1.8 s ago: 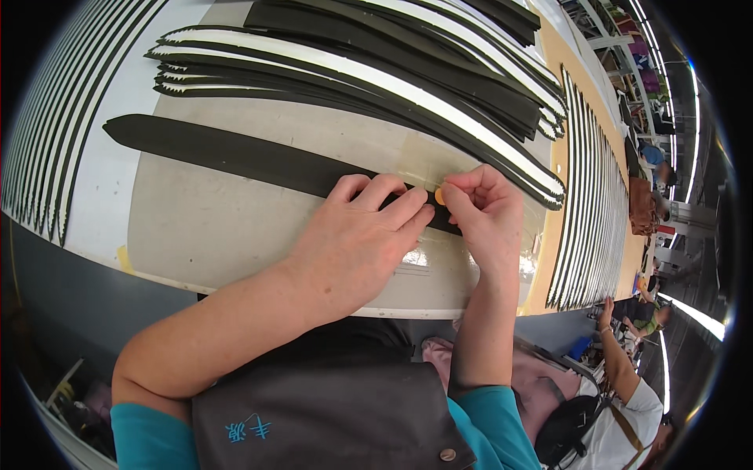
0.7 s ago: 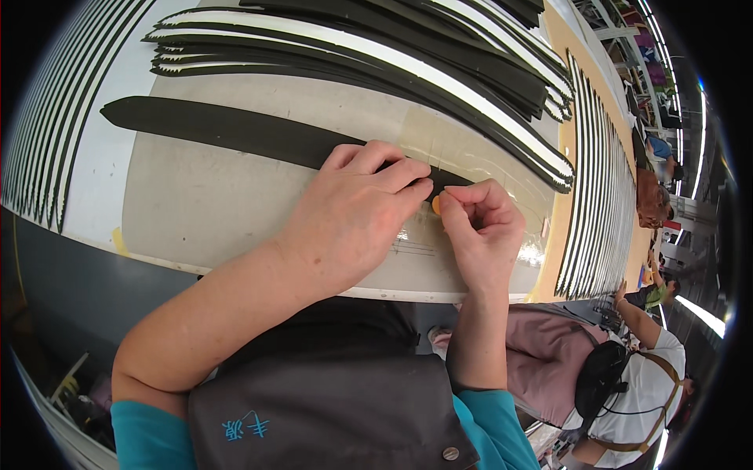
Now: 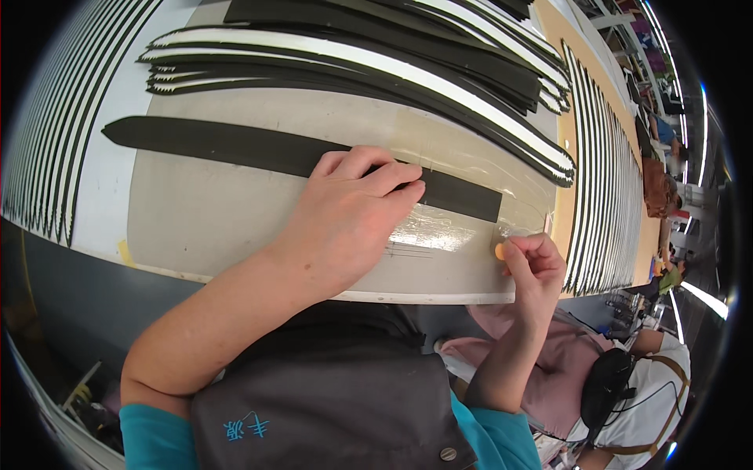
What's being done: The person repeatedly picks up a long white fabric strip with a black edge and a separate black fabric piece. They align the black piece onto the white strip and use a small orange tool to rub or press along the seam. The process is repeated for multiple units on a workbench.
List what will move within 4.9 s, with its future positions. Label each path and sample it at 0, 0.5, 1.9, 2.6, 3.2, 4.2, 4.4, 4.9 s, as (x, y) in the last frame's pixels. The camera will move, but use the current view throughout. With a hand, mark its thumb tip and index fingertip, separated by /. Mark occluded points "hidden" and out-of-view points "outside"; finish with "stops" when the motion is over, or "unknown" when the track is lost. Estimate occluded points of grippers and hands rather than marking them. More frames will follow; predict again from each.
black strap with white center strip: (304, 156) (307, 155) (397, 138) (387, 183) (408, 182) (437, 185) (374, 170) (378, 172)
left hand: (392, 213)/(413, 190) (384, 206)/(410, 182) (547, 213)/(558, 172) (174, 140)/(174, 102) (156, 122)/(160, 101) (416, 191)/(432, 182) (448, 211)/(477, 204) (445, 217)/(474, 205)
right hand: (504, 246)/(507, 245) (477, 236)/(489, 199) (509, 243)/(537, 194) (479, 220)/(498, 174) (495, 242)/(520, 219) (499, 243)/(528, 220) stops

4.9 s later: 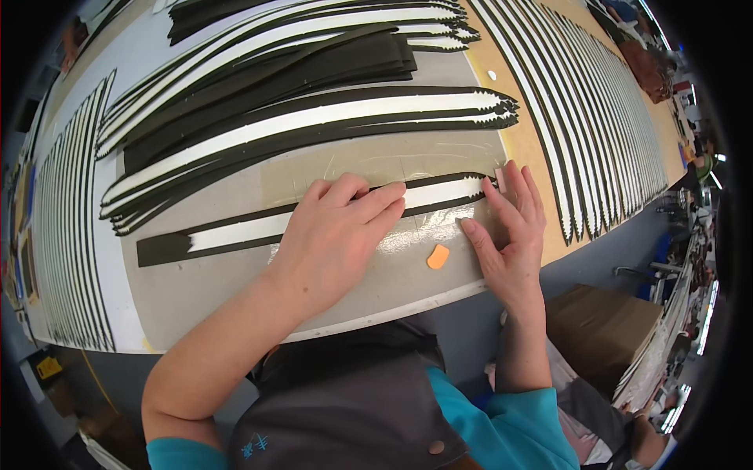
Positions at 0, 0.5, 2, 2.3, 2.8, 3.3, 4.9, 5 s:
black strap with white center strip: (286, 222) (300, 215) (264, 224) (261, 228) (234, 233) (246, 233) stops
left hand: (367, 233)/(394, 206) (373, 223)/(402, 204) (375, 211)/(374, 190) (369, 215)/(373, 191) (339, 230)/(342, 203) (336, 234)/(348, 212) (323, 238)/(337, 216) (321, 240)/(335, 218)
right hand: (465, 224)/(486, 184) (465, 200)/(472, 180) (421, 242)/(411, 199) (417, 247)/(411, 203) (416, 245)/(409, 203) (413, 244)/(410, 208) (394, 246)/(378, 198) (399, 245)/(384, 197)

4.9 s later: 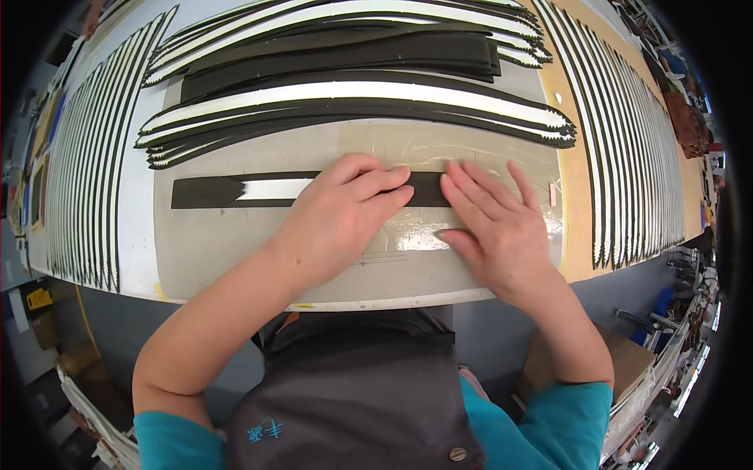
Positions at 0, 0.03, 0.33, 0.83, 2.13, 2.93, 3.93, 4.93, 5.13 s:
small orange chalk piece: hidden hidden hidden (489, 253) (489, 253) (489, 253) (489, 253) (499, 247) (463, 204)
black strap with white center strip: (301, 189) (299, 188) (283, 192) (284, 205) (289, 188) (293, 194) (271, 196) (281, 188) (287, 187)
left hand: (382, 211)/(401, 192) (378, 213)/(398, 193) (370, 218)/(387, 197) (398, 197)/(399, 177) (385, 209)/(404, 196) (388, 213)/(406, 201) (365, 213)/(380, 195) (362, 208)/(387, 190) (363, 208)/(388, 189)
right hand: (447, 234)/(445, 184) (452, 234)/(450, 184) (462, 229)/(458, 190) (477, 195)/(479, 173) (458, 236)/(468, 195) (457, 236)/(468, 196) (470, 221)/(475, 196) (497, 249)/(509, 239) (468, 202)/(481, 194)

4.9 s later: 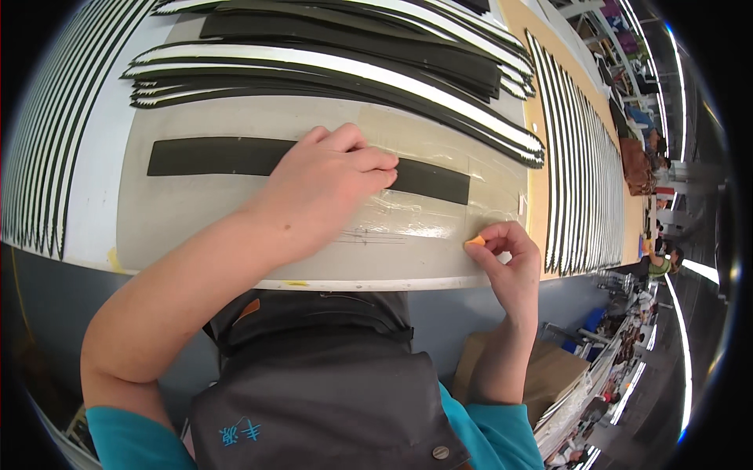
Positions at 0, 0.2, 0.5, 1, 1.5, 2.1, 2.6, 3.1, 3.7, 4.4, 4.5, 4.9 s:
small orange chalk piece: (475, 242) (463, 198) (410, 158) (406, 161) (415, 157) (402, 193) (442, 204) hidden hidden hidden hidden hidden
black strap with white center strip: (277, 157) (281, 158) (284, 160) (280, 162) (280, 161) (275, 160) (271, 161) (349, 167) (347, 172) (316, 164) (314, 163) (323, 172)
left hand: (358, 191)/(385, 177) (359, 191)/(386, 176) (361, 197)/(388, 182) (364, 197)/(386, 182) (362, 197)/(389, 181) (362, 192)/(383, 182) (360, 192)/(383, 181) (351, 187)/(375, 178) (350, 192)/(377, 182) (196, 185)/(189, 141) (197, 185)/(192, 141) (192, 185)/(179, 153)
right hand: (467, 245)/(479, 238) (457, 199)/(468, 194) (413, 147)/(419, 146) (409, 150)/(414, 149) (419, 146)/(425, 147) (406, 182)/(413, 184) (449, 196)/(456, 192) (457, 227)/(465, 199) (446, 230)/(453, 194) (453, 222)/(457, 189) (457, 217)/(459, 186) (452, 204)/(465, 184)

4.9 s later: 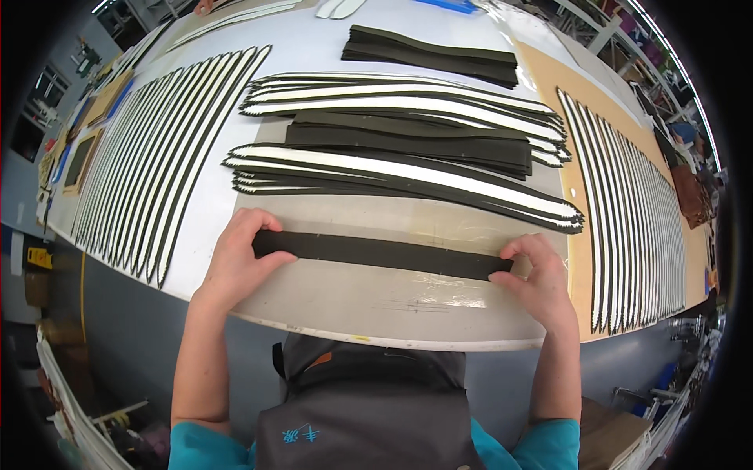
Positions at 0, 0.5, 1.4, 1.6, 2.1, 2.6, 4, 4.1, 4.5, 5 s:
black strap with white center strip: (386, 254) (418, 149) (421, 128) (417, 133) (406, 133) (416, 129) stops
black strap with white center strip: hidden (404, 175) (404, 175) (404, 175) (404, 175) (404, 175) (424, 186) (417, 224) (396, 249) (404, 253)
left hand: (283, 256)/(273, 231) (298, 138)/(303, 126) (325, 124)/(324, 112) (318, 135)/(326, 115) (324, 151)/(333, 118) (339, 134)/(339, 107) (316, 185)/(338, 167) (296, 207)/(320, 187) (350, 274)/(368, 251) (400, 288)/(421, 260)
right hand: (497, 276)/(507, 258) (539, 171)/(539, 169) (505, 136)/(508, 128) (498, 156)/(502, 135) (478, 165)/(485, 132) (500, 156)/(503, 133) (542, 227)/(541, 210) (532, 252)/(531, 234) (523, 287)/(539, 260) (513, 303)/(540, 272)

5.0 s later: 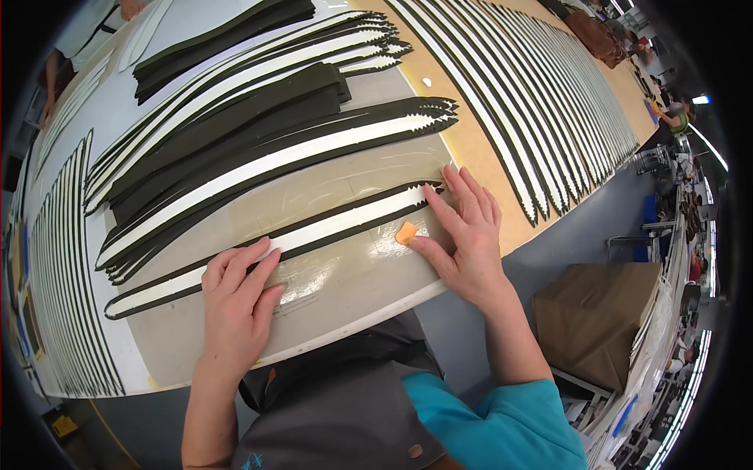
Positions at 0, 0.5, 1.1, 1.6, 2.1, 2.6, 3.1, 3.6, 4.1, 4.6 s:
black strap with white center strip: (286, 242) (288, 247) (256, 261) (272, 251) (287, 234) (286, 232) (267, 246) (255, 253) (229, 260) (221, 270)
left hand: (276, 291)/(276, 255) (273, 286)/(276, 256) (324, 248)/(355, 217) (331, 250)/(361, 217) (339, 241)/(371, 208) (357, 225)/(367, 199) (350, 234)/(346, 205) (342, 239)/(341, 208) (300, 250)/(304, 226) (301, 257)/(307, 234)
right hand: (413, 240)/(428, 191) (419, 238)/(433, 189) (423, 232)/(432, 189) (434, 202)/(446, 173) (391, 197)/(398, 170) (382, 207)/(383, 199) (393, 245)/(368, 207) (384, 243)/(360, 205) (378, 251)/(359, 218) (376, 255)/(361, 225)

